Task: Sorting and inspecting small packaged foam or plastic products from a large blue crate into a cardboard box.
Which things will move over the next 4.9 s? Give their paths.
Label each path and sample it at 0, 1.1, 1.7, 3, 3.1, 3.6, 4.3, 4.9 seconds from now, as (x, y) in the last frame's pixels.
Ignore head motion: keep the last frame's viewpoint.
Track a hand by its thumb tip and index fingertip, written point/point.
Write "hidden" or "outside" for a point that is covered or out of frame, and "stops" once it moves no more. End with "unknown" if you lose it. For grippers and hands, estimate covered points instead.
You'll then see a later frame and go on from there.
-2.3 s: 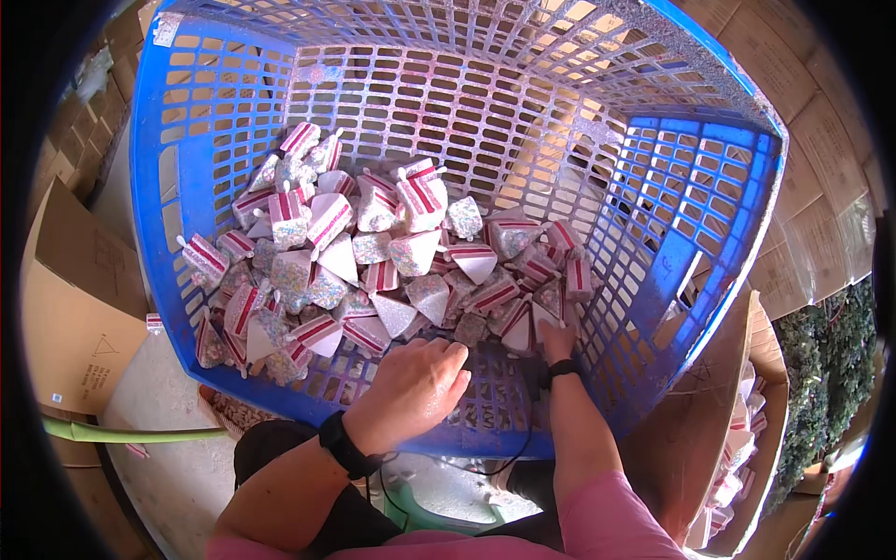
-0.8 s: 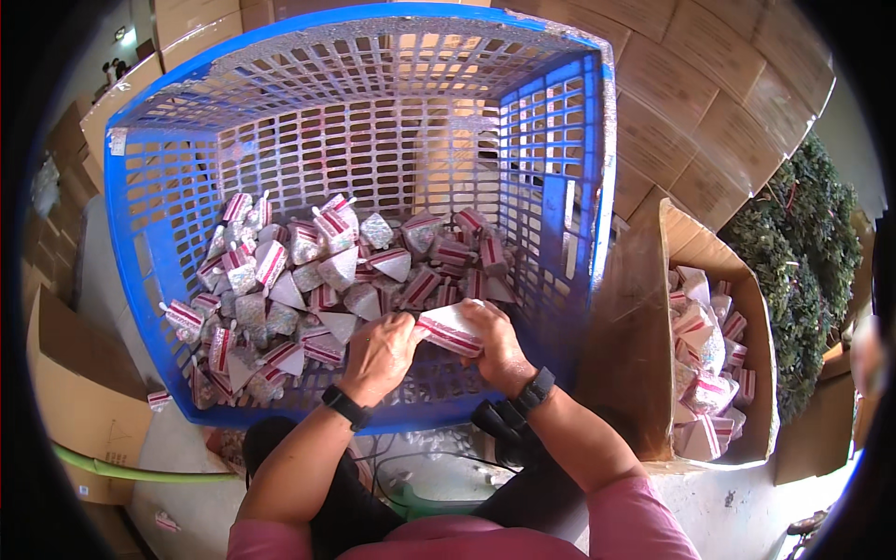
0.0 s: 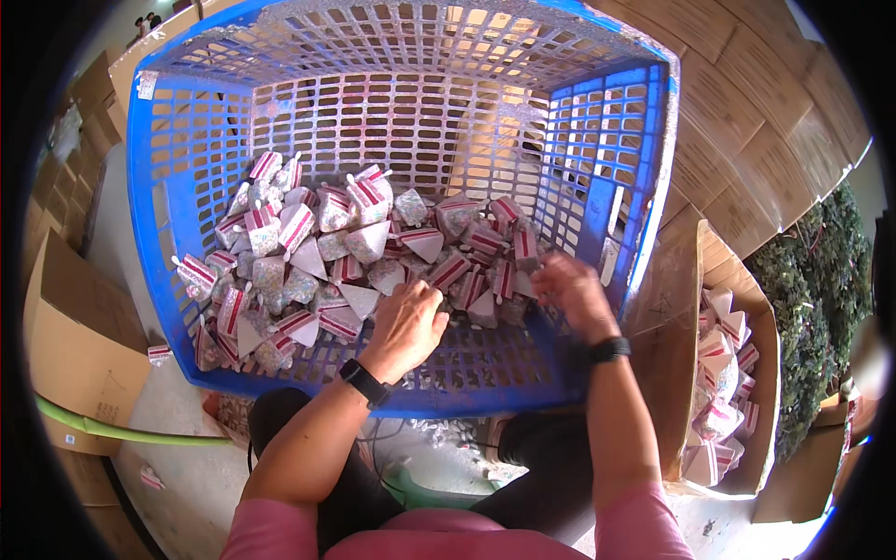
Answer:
red-striped foam cake slice: (482, 309) (481, 330) (484, 319) hidden hidden hidden hidden hidden
red-striped foam cake slice: hidden (498, 281) (498, 281) (484, 299) (500, 295) (480, 300) (716, 274) hidden
left hand: (439, 315)/(435, 300) (444, 326)/(438, 308) (435, 311)/(416, 317) (450, 359)/(441, 346) (455, 347)/(444, 338) (457, 348)/(443, 337) (431, 365)/(433, 356) (444, 390)/(447, 378)
right hand: (555, 257)/(544, 262) (496, 317)/(478, 310) (511, 300)/(488, 306) (493, 288)/(511, 286) (506, 289)/(497, 291) (480, 311)/(459, 307) (720, 329)/(687, 246) (460, 298)/(480, 289)

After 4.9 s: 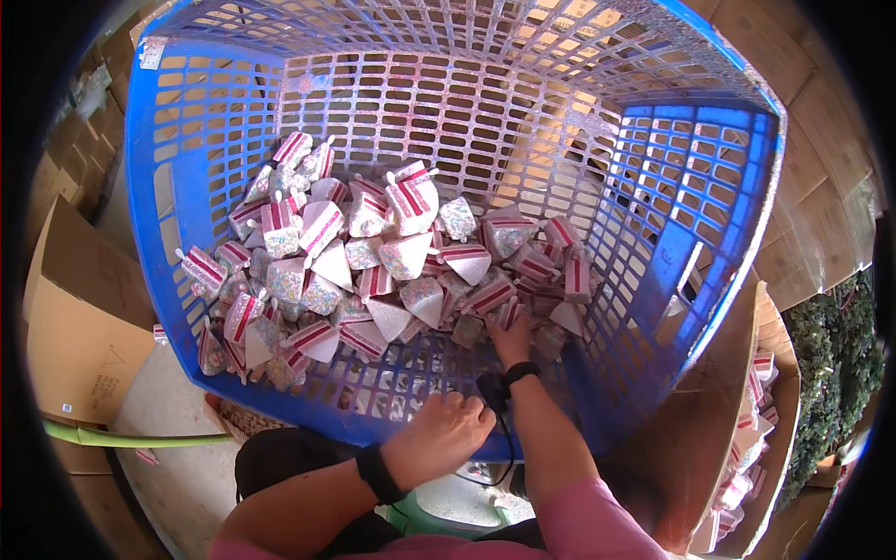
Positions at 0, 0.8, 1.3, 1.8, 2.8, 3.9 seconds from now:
red-striped foam cake slice: (507, 314) (493, 380) (486, 407) (489, 405) hidden hidden
red-striped foam cake slice: (466, 262) (466, 262) (466, 262) (466, 262) (466, 262) (543, 322)
left hand: (468, 435)/(474, 423) (474, 372)/(450, 370) (472, 398)/(457, 399) (488, 391)/(471, 403) (491, 430)/(489, 416) (517, 355)/(502, 354)
right hand: (490, 319)/(513, 311) (498, 393)/(498, 349) (496, 415)/(491, 375) (471, 408)/(484, 368) (488, 249)/(490, 263) (575, 309)/(547, 294)

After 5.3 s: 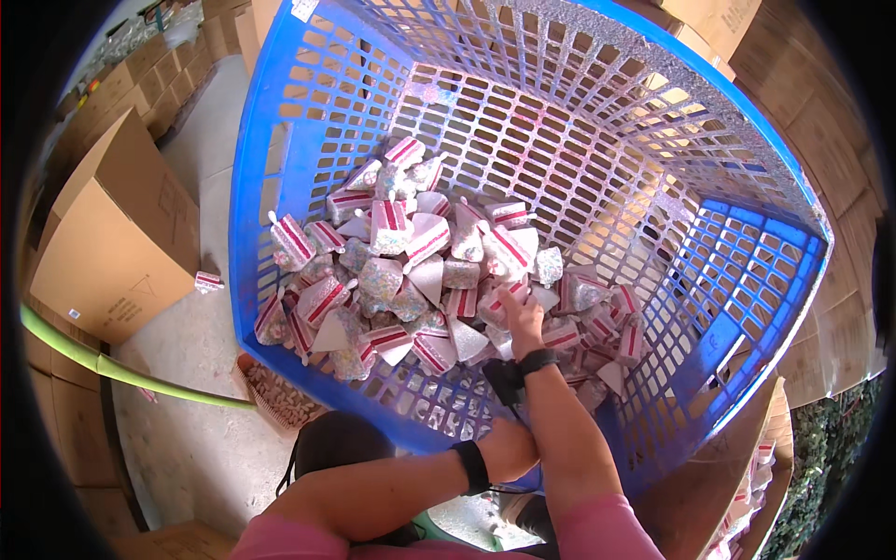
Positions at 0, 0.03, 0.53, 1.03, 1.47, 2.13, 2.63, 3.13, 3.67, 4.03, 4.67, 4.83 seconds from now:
red-striped foam cake slice: (501, 301) (503, 301) (571, 417) (585, 501) (788, 439) hidden hidden hidden hidden hidden hidden hidden
red-striped foam cake slice: hidden hidden hidden (502, 336) (502, 336) (495, 334) (522, 340) (575, 382) (576, 388) (772, 438) hidden hidden
left hand: (523, 454)/(516, 454) (523, 455)/(517, 456) (542, 378)/(527, 360) (565, 439)/(536, 461) (538, 421)/(537, 406) (502, 458)/(501, 448) (515, 445)/(502, 439) (540, 409)/(526, 403) (553, 434)/(563, 420) (542, 448)/(542, 440) (492, 462)/(483, 460) (493, 437)/(489, 432)
right hand: (497, 298)/(507, 294) (502, 301)/(511, 296) (560, 408)/(557, 381) (570, 447)/(552, 443) (780, 442)/(780, 405) (506, 320)/(525, 318) (542, 334)/(545, 319) (593, 376)/(581, 363) (605, 378)/(567, 367) (762, 457)/(768, 401) (473, 380)/(501, 361) (503, 392)/(510, 375)

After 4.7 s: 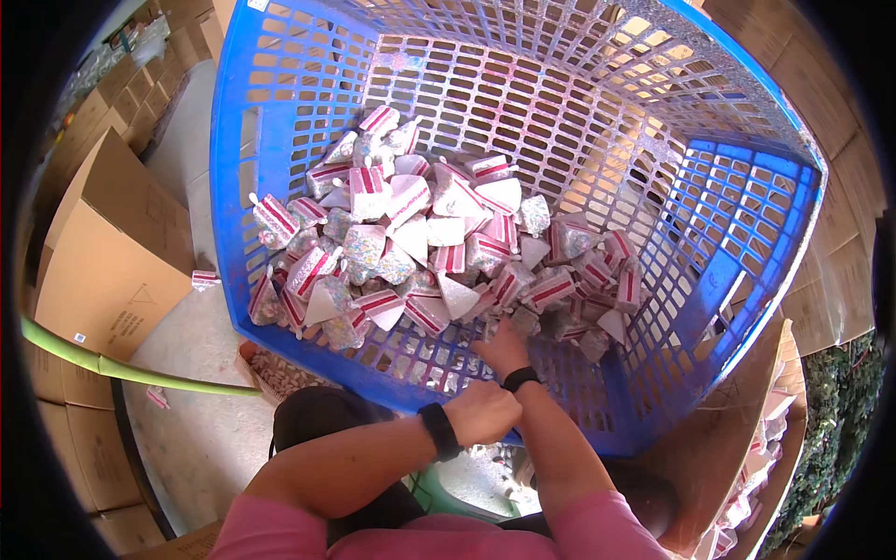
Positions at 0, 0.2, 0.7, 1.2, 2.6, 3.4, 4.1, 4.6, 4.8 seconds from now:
red-striped foam cake slice: (486, 332) (500, 342) (570, 389) (694, 374) hidden hidden hidden hidden hidden
red-striped foam cake slice: hidden hidden hidden hidden (551, 378) (649, 343) hidden hidden hidden
red-striped foam cake slice: hidden hidden hidden hidden (460, 292) (460, 292) (460, 292) (485, 289) (537, 305)
left hand: (498, 421)/(490, 419) (497, 394)/(493, 390) (546, 371)/(519, 384) (542, 353)/(530, 372) (525, 370)/(511, 355) (558, 351)/(552, 379) (521, 422)/(517, 419) (501, 393)/(489, 389) (518, 356)/(500, 350)
right hand: (476, 339)/(502, 318) (506, 349)/(513, 331) (578, 386)/(553, 361) (715, 364)/(709, 335) (559, 394)/(539, 361) (687, 329)/(643, 316) (474, 288)/(502, 268) (495, 294)/(489, 294) (553, 307)/(525, 302)

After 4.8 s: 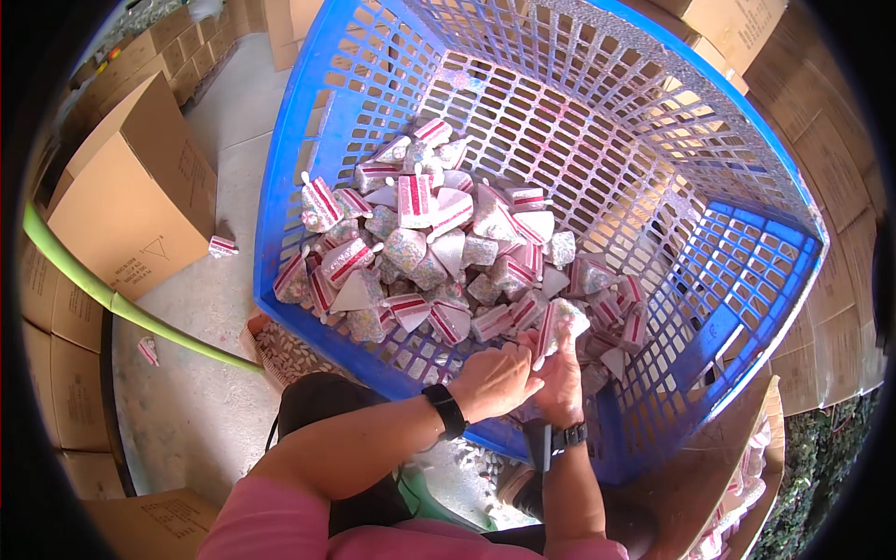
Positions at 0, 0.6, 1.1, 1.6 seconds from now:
red-striped foam cake slice: (560, 329) (583, 367) (682, 391) hidden
left hand: (531, 374)/(515, 367) (538, 399)/(535, 394) (542, 420)/(540, 415) (508, 455)/(506, 450)
right hand: (567, 335)/(541, 327) (597, 372)/(566, 356) (709, 411)/(677, 368) (513, 347)/(517, 328)

